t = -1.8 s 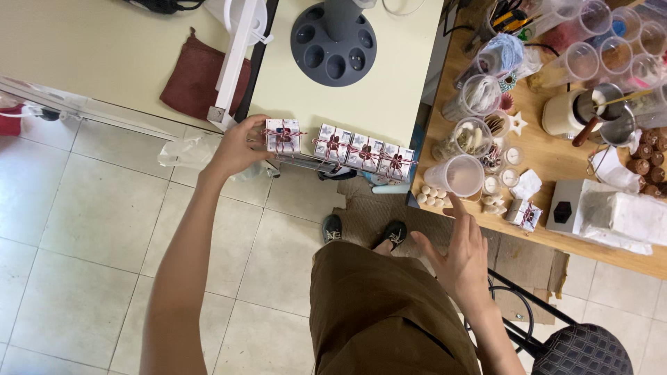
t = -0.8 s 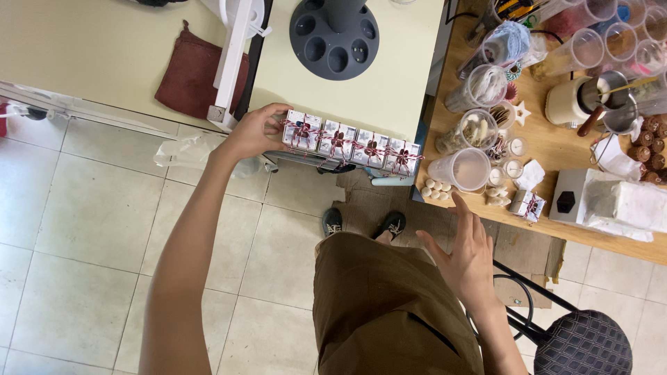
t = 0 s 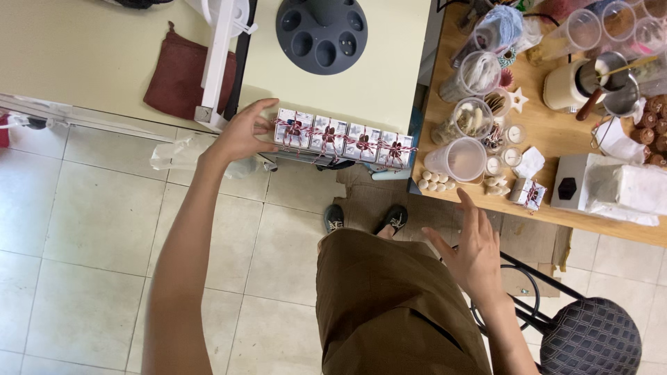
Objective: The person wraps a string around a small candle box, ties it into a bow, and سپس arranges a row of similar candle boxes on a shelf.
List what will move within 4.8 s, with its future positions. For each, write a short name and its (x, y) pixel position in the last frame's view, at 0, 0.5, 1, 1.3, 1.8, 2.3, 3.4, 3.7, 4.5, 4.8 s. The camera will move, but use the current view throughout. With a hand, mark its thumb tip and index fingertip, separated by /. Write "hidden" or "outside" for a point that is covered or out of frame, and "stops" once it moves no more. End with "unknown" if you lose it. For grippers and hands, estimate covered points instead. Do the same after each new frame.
small white candle box tied with red-white string: (294, 128) (308, 165) (308, 165) (308, 165) (308, 165) (308, 165) (308, 165) (308, 165) hidden hidden
small white candle box tied with red-white string: (527, 194) (527, 194) (513, 212) (510, 209) (568, 170) (496, 199) (213, 167) (214, 149) (218, 114) (217, 116)
left hand: (277, 153)/(277, 99) (418, 355)/(419, 297) outside outside (554, 286)/(515, 252) (528, 275)/(472, 216) (201, 196)/(184, 147) (204, 177)/(180, 131) (225, 157)/(201, 131) (225, 157)/(200, 132)
right hand: (426, 231)/(465, 189) (489, 234)/(526, 212) (520, 236)/(539, 197) (507, 221)/(529, 188) (532, 171)/(573, 135) (491, 222)/(528, 140) (233, 201)/(193, 130) (228, 173)/(197, 114) (225, 140)/(216, 85) (228, 150)/(218, 76)

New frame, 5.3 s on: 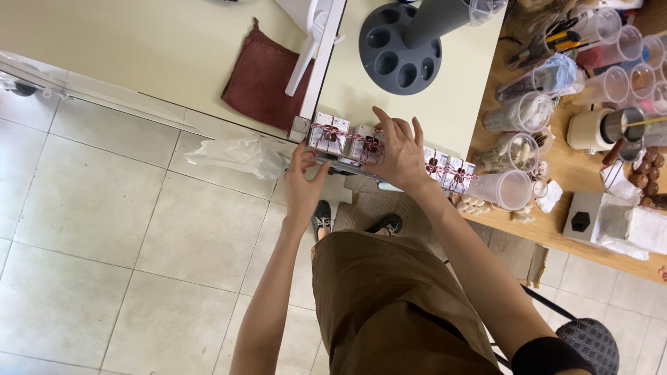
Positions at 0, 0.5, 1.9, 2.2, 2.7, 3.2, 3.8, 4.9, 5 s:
left hand: (329, 163)/(306, 142) (331, 164)/(307, 143) (333, 162)/(307, 142) (343, 147)/(343, 133) (345, 149)/(344, 134) (346, 142)/(345, 139) (350, 145)/(349, 142) (325, 164)/(309, 145) (324, 162)/(308, 143)
right hand: (365, 170)/(379, 108) (364, 165)/(379, 108) (356, 137)/(358, 132) (358, 135)/(362, 119) (357, 143)/(355, 129) (354, 136)/(355, 133) (364, 170)/(376, 124) (359, 170)/(366, 130) (358, 171)/(367, 129)

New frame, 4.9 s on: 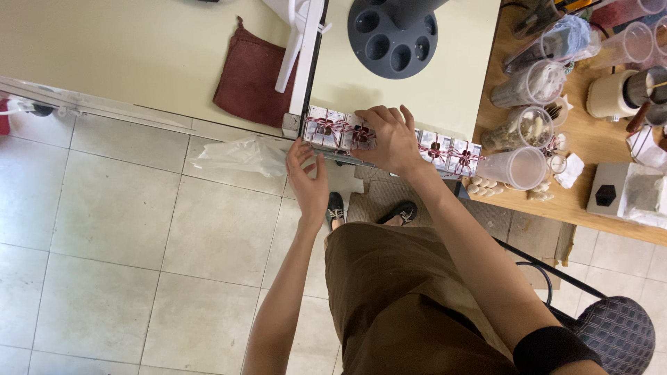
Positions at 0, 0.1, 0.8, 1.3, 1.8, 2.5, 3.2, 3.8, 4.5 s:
left hand: (320, 156)/(302, 137) (319, 154)/(301, 136) (320, 154)/(299, 138) (324, 150)/(298, 137) (312, 148)/(299, 138) (309, 147)/(299, 139) (314, 173)/(297, 164) (356, 154)/(349, 139) (359, 145)/(366, 130)
right hand: (355, 158)/(360, 115) (355, 159)/(360, 114) (353, 157)/(357, 113) (351, 158)/(357, 114) (352, 158)/(358, 113) (351, 159)/(357, 115) (391, 178)/(399, 118) (388, 172)/(394, 123) (386, 174)/(392, 123)

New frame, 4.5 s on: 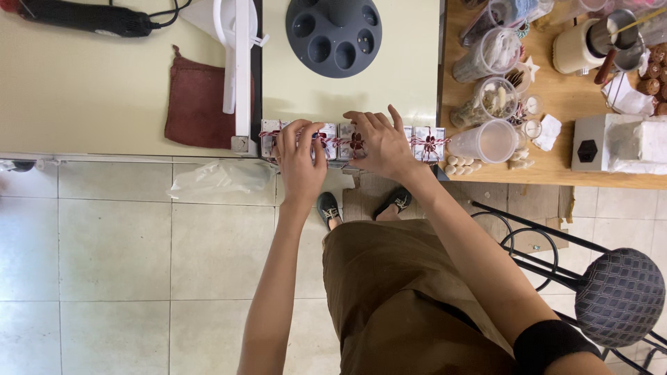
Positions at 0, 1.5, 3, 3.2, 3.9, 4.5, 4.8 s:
small white candle box tied with red-white string: (428, 144) (428, 144) (428, 144) (428, 144) (418, 149) stops
left hand: (317, 142)/(321, 127) (307, 166)/(308, 154) (323, 167)/(324, 156) (324, 167)/(326, 158) (329, 170)/(330, 158) (327, 175)/(328, 164) (337, 174)/(336, 163)
right hand: (353, 166)/(349, 115) (393, 174)/(392, 116) (387, 172)/(387, 127) (396, 180)/(398, 118) (410, 173)/(415, 129) (433, 182)/(447, 116) (461, 219)/(475, 160)

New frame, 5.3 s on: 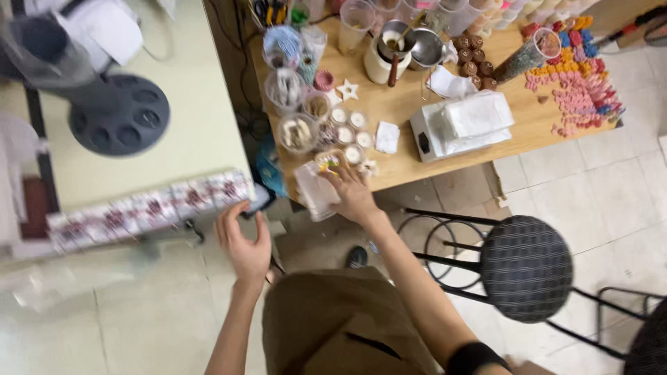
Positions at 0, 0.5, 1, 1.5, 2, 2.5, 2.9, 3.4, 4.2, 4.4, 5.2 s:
empty translucent plastic cup: (317, 190) (336, 214) (322, 189) (319, 172) (311, 167) (306, 157) (306, 157) (306, 157) (306, 157) (306, 157) hidden
left hand: (261, 211)/(243, 202) (324, 206)/(314, 212) (295, 184)/(319, 187) (315, 198)/(299, 185) (312, 207)/(300, 190) (305, 208)/(293, 188) (297, 213)/(286, 191) (291, 216)/(283, 198) (419, 226)/(430, 224) (410, 213)/(424, 210) (499, 121)/(508, 113)
right hand: (332, 205)/(322, 171) (340, 201)/(335, 185) (327, 211)/(331, 155) (314, 193)/(324, 145) (299, 187)/(315, 133) (313, 207)/(316, 196) (304, 196)/(307, 191) (316, 211)/(324, 202) (505, 226)/(523, 212) (509, 224)/(535, 216) (507, 219)/(534, 227)

